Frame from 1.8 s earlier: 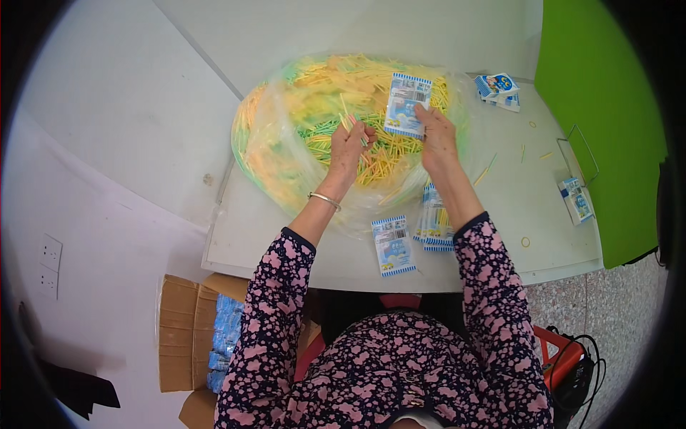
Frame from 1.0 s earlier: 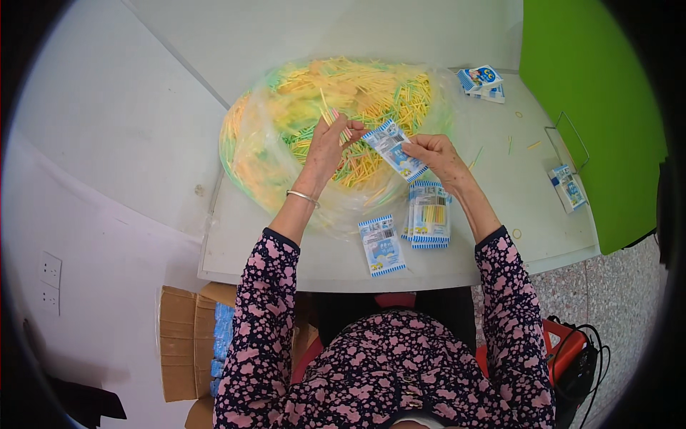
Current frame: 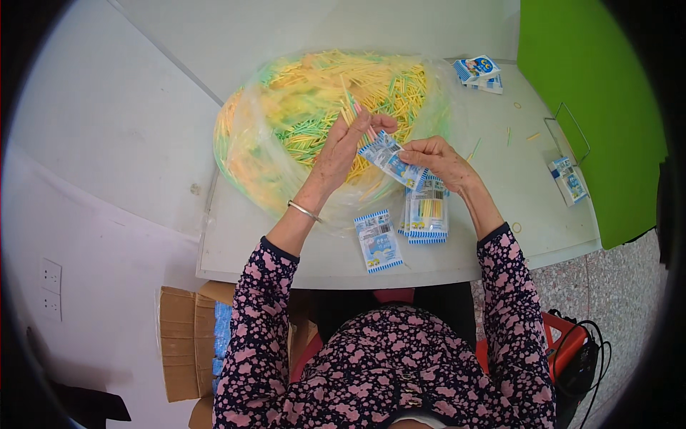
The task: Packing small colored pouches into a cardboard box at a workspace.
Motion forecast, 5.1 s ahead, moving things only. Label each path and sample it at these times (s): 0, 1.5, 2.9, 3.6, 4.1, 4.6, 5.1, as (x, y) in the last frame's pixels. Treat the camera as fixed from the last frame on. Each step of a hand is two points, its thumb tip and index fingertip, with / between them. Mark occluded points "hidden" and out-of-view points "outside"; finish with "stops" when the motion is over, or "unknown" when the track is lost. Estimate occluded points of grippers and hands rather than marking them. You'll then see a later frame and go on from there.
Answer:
blue and white pouch: (392, 160) (379, 140) (427, 181) (429, 204) (424, 213) (431, 217) hidden
small bunch of colored sticks: (357, 116) (377, 144) hidden hidden hidden hidden hidden
stack of filled blue and white pouches: (426, 210) (426, 210) (426, 210) (426, 210) (426, 210) (435, 214) (438, 229)
left hand: (366, 109)/(385, 123) (358, 104)/(363, 99) (432, 177)/(426, 153) (436, 205)/(433, 185) (418, 208)/(404, 182) (432, 217)/(415, 180) (433, 241)/(414, 188)
right hand: (401, 157)/(395, 162) (390, 138)/(384, 136) (434, 186)/(423, 177) (435, 216)/(427, 208) (439, 211)/(452, 206) (444, 208)/(453, 187) (440, 234)/(437, 203)

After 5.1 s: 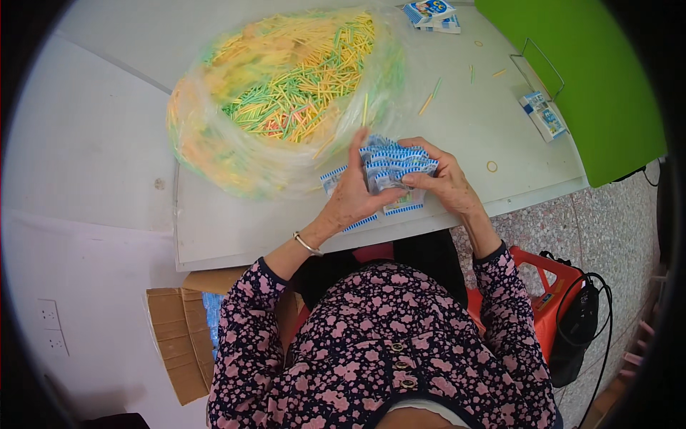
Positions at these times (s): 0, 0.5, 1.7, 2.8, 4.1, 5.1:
stack of filled blue and white pouches: (397, 175) (386, 163) (234, 386) (203, 407) hidden hidden
empty blue and white pouch: (343, 195) (343, 195) (343, 195) (343, 195) hidden (273, 234)
left hand: (401, 190)/(371, 136) (415, 186)/(390, 139) (242, 385)/(232, 382) (213, 402)/(207, 399) (254, 380)/(234, 387) (278, 219)/(272, 206)
right hand: (406, 181)/(398, 148) (414, 178)/(430, 124) (453, 123)/(446, 109) (274, 384)/(258, 376) (238, 373)/(229, 372) (303, 225)/(305, 219)

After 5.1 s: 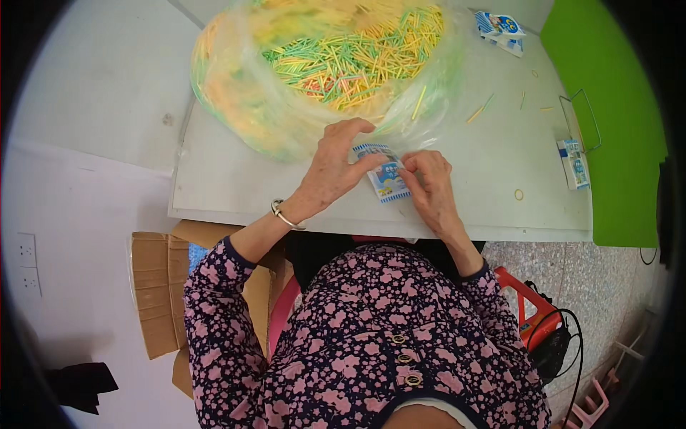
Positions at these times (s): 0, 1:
empty blue and white pouch: (384, 174) (433, 113)
left hand: (376, 154)/(371, 131) (358, 103)/(338, 89)
right hand: (402, 175)/(408, 167) (443, 119)/(441, 131)

